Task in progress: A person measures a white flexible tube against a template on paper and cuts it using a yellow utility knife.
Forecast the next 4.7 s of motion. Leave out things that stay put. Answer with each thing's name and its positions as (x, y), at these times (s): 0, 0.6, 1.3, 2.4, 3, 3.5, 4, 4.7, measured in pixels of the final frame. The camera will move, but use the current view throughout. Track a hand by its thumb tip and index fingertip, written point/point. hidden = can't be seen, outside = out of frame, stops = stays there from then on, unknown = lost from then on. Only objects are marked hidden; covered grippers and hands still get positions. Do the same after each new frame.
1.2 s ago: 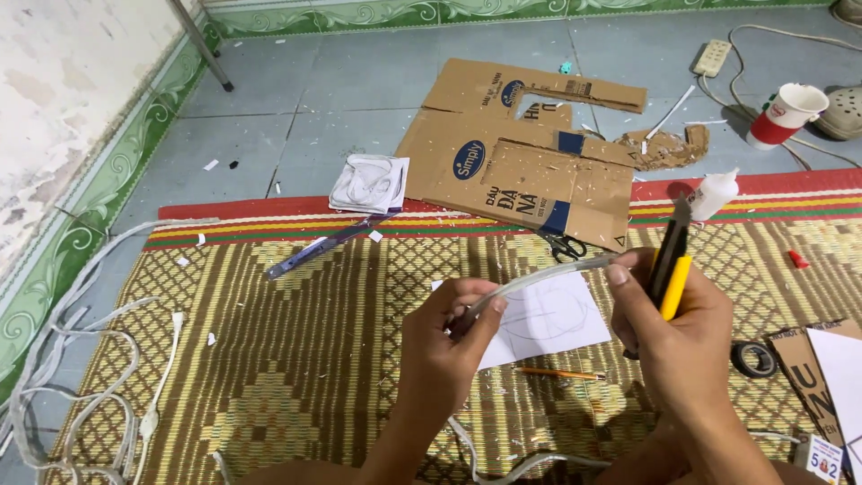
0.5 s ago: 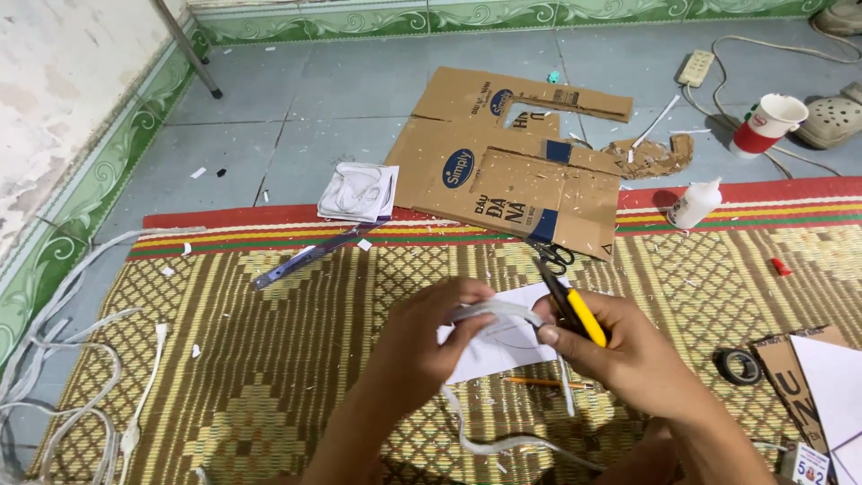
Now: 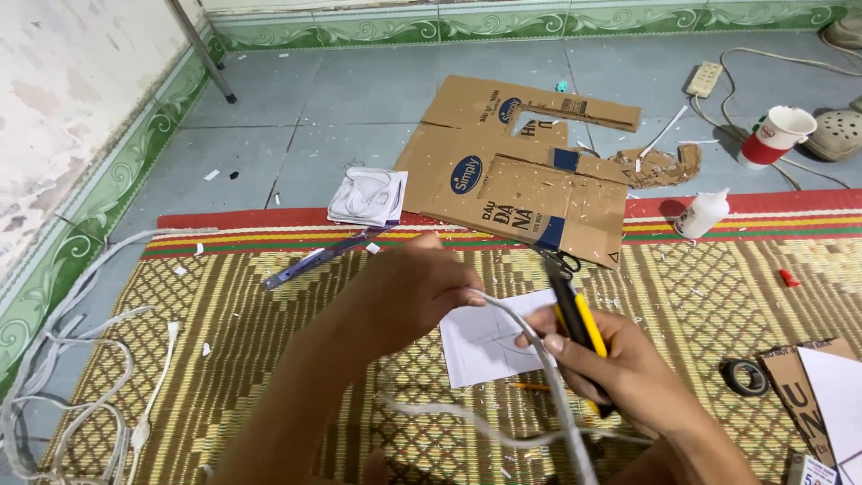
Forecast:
white flexible tube: (519, 321) (510, 317) (495, 327) (480, 290) (485, 295) (487, 296) (489, 300) (492, 306)
yellow and black utility knife: (579, 327) (545, 338) (567, 302) (582, 308) (518, 345) (519, 347) (521, 342) (523, 350)
left hand: (477, 298)/(468, 302) (487, 348)/(493, 312) (470, 388)/(493, 373) (472, 327)/(482, 321) (470, 341)/(491, 330) (476, 340)/(493, 322) (479, 334)/(480, 332) (475, 338)/(481, 331)
right hand: (548, 348)/(528, 340) (516, 342)/(504, 328) (536, 300)/(527, 301) (575, 301)/(547, 294) (515, 357)/(513, 324) (518, 360)/(521, 327) (521, 350)/(523, 319) (520, 364)/(519, 329)

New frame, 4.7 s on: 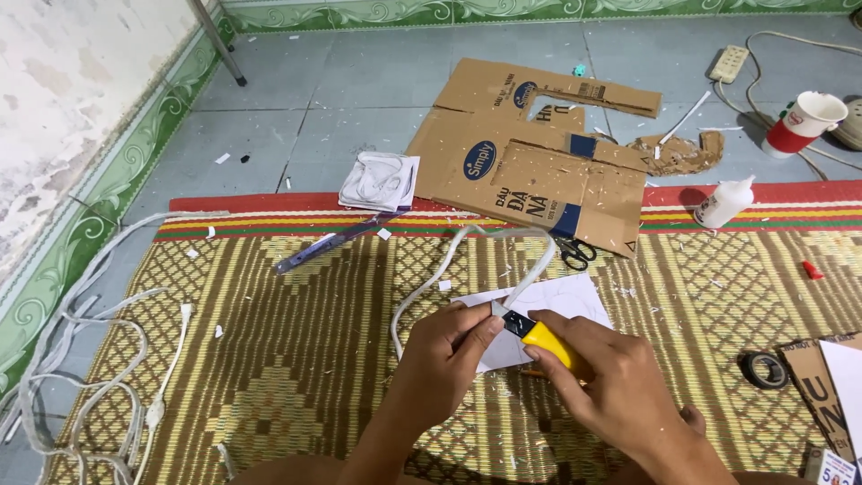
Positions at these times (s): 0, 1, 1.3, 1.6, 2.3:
white flexible tube: (513, 295) (517, 293) (516, 296) (518, 295) (529, 318)
yellow and black utility knife: (544, 341) (543, 343) (544, 343) (544, 341) (585, 298)
left hand: (495, 327)/(501, 320) (494, 328)/(499, 342) (497, 328)/(503, 333) (499, 327)/(502, 330) (512, 344)/(514, 332)
right hand: (540, 355)/(539, 319) (538, 358)/(538, 317) (539, 357)/(541, 315) (537, 355)/(540, 315) (548, 295)/(544, 318)

